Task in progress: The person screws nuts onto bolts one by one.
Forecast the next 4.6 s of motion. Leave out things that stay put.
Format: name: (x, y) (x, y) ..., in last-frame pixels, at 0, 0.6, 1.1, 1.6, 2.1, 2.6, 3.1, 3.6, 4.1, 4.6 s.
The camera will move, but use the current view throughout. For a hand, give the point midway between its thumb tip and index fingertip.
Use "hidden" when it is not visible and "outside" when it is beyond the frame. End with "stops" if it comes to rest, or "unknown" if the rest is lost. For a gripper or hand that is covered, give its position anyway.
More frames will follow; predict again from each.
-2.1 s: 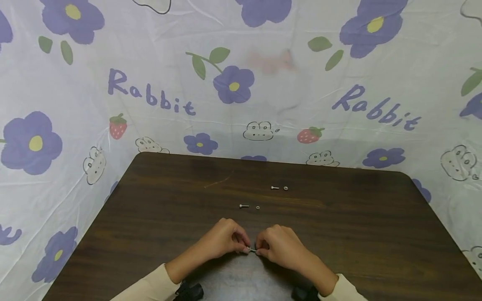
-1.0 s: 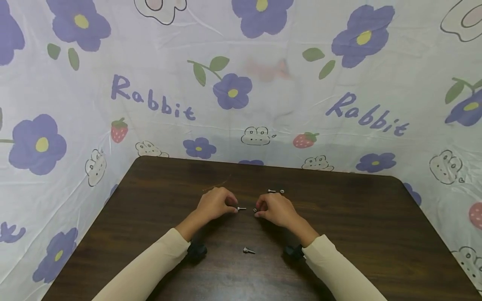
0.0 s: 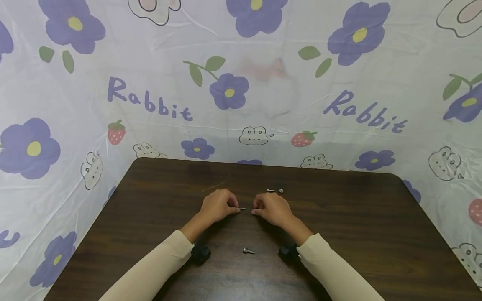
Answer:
small silver bolt: (240, 209) (231, 204) (225, 191) (230, 190) (233, 185) (239, 183) (249, 192) (254, 198) (254, 194) (252, 192)
small silver nut: (253, 210) hidden hidden hidden (259, 201) (263, 189) (264, 194) (263, 200) (262, 194) (260, 192)
left hand: (243, 204) (234, 199) (228, 188) (232, 185) (233, 181) (239, 180) (247, 187) (251, 193) (252, 191) (250, 187)
right hand: (256, 206) (257, 207) (260, 208) (263, 208) (260, 200) (266, 187) (267, 193) (266, 197) (263, 190) (260, 189)

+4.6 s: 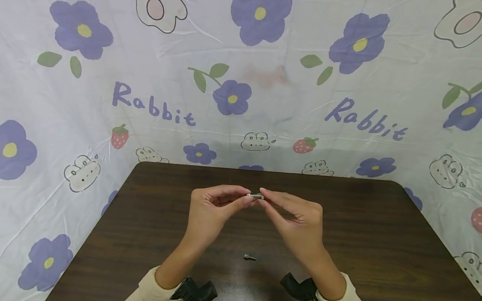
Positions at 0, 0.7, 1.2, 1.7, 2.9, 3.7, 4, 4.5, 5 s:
small silver bolt: (255, 196) (257, 199) (255, 201) (257, 202) stops
small silver nut: (262, 196) (264, 200) (262, 201) (263, 202) (266, 204) stops
left hand: (253, 191) (255, 196) (255, 197) stops
right hand: (263, 193) (262, 196) (262, 199) (264, 201) (273, 196) (264, 200) (264, 202) (271, 200) (263, 203)

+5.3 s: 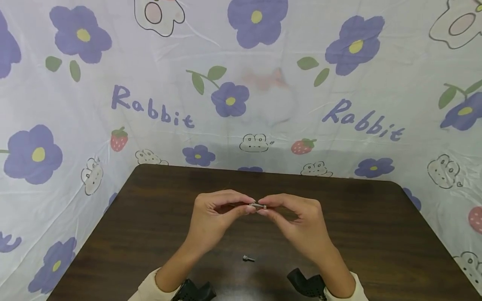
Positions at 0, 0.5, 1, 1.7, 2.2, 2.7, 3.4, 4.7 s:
right hand: (262, 203) (262, 204) (264, 207) (270, 210) (261, 198) (261, 203) (264, 206) (260, 202)

